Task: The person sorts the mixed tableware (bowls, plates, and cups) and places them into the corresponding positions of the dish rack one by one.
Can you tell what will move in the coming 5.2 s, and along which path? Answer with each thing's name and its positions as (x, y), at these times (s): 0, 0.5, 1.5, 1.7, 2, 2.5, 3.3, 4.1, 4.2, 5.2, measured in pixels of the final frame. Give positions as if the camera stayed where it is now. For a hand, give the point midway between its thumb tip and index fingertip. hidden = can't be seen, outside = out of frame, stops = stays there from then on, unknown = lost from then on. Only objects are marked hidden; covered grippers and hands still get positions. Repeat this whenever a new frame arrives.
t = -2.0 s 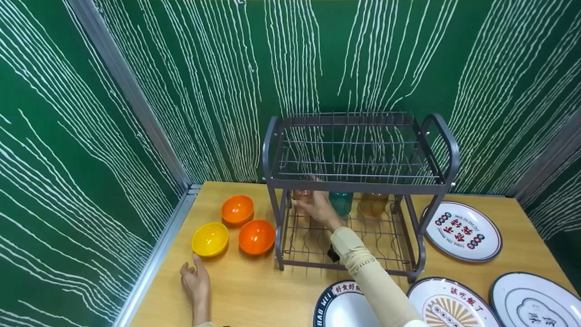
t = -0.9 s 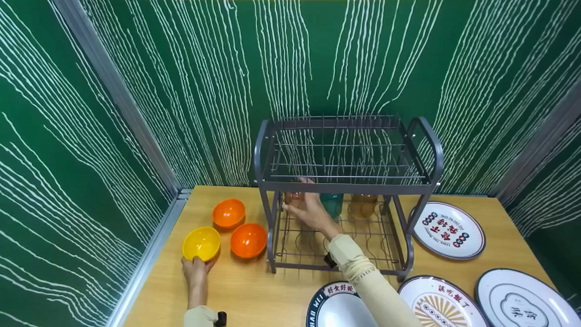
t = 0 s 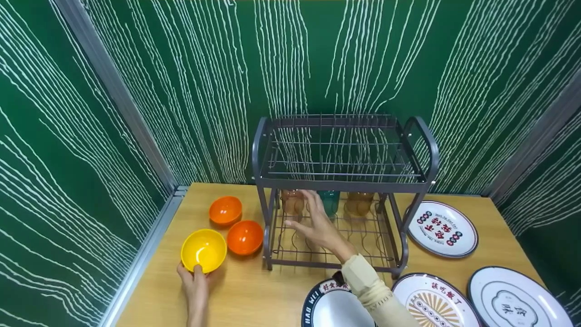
yellow bowl: (203, 251) (232, 255) (284, 264) (289, 264) (292, 266) (292, 260) (293, 239) (285, 226) (284, 226) (284, 232)
left hand: (202, 260) (227, 256) (284, 256) (291, 257) (302, 259) (312, 259) (300, 244) (268, 245) (267, 245) (245, 242)
right hand: (305, 205) (308, 220) (304, 258) (303, 261) (301, 264) (303, 260) (304, 239) (296, 225) (294, 225) (293, 230)

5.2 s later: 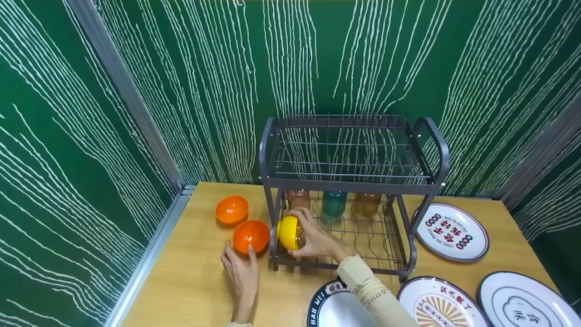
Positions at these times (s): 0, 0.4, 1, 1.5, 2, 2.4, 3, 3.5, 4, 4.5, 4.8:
orange bowl: (251, 237) (251, 237) (251, 237) (251, 237) (251, 241) (248, 247) (246, 256) (259, 267) (290, 278) (310, 284) (317, 286)
left hand: (251, 241) (248, 240) (248, 240) (246, 239) (246, 240) (243, 244) (239, 254) (251, 261) (281, 265) (298, 264) (309, 264)
right hand: (300, 230) (300, 230) (299, 230) (304, 231) (314, 234) (319, 240) (323, 248) (321, 261) (322, 278) (322, 285) (320, 285)

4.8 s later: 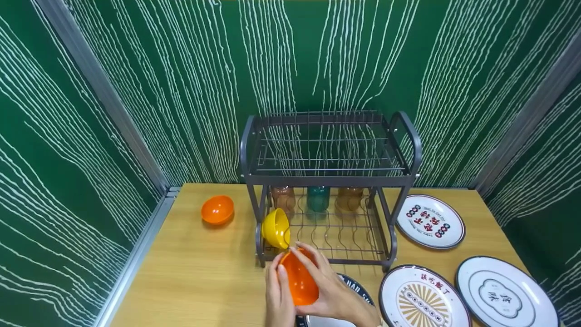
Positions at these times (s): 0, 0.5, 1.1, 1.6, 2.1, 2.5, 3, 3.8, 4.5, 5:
orange bowl: (299, 277) (305, 265) (307, 257) (301, 246) (303, 235) (301, 231) (298, 228) (295, 227) stops
left hand: (294, 258) (316, 255) (327, 251) (309, 243) (279, 238) (253, 232) (228, 221) (212, 211) (207, 209) (214, 210)
right hand: (304, 277) (310, 267) (314, 256) (310, 247) (313, 233) (310, 229) (307, 226) (303, 225) stops

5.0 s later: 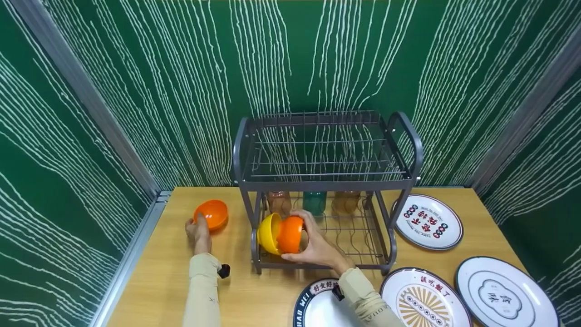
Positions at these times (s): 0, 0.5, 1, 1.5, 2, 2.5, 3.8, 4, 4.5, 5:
orange bowl: (212, 215) (211, 215) (211, 217) (209, 217) (208, 219) (210, 230) (274, 272) (287, 277) (298, 281) (303, 272)
left hand: (207, 215) (212, 222) (211, 219) (207, 218) (205, 215) (204, 224) (266, 248) (280, 251) (299, 253) (318, 258)
right hand: (299, 233) (297, 233) (296, 231) (294, 230) (295, 230) (301, 233) (306, 273) (304, 276) (303, 277) (312, 269)

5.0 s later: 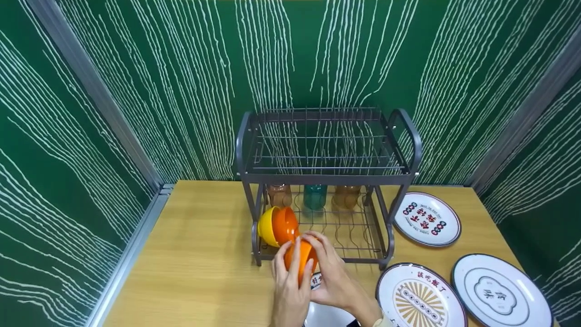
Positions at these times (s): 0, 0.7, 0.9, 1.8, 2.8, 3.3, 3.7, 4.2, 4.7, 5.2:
orange bowl: (300, 259) (307, 249) (306, 247) (308, 230) (301, 227) stops
left hand: (317, 250) (328, 245) (327, 243) (311, 245) (291, 256) (276, 243) (276, 250) (277, 259) (281, 277) (290, 293)
right hand: (310, 260) (316, 249) (316, 246) (320, 230) (314, 224) (312, 224) (311, 224) (311, 223) (336, 239) (356, 268)

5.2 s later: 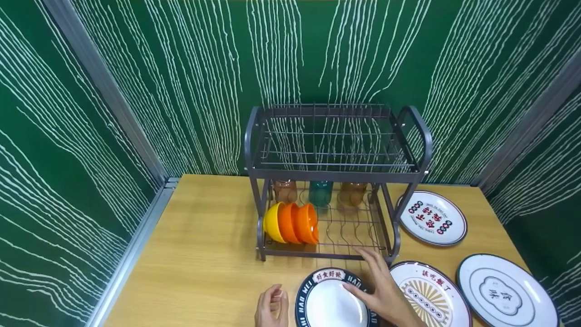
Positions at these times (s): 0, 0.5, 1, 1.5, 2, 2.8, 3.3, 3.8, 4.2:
white plate with dark lettered rim: (336, 304) (336, 304) (336, 304) (335, 304) (343, 308) (348, 302) (336, 300) (334, 297) (328, 290)
right hand: (362, 265) (370, 282) (374, 292) (375, 288) (383, 283) (393, 277) (383, 276) (377, 278) (370, 276)

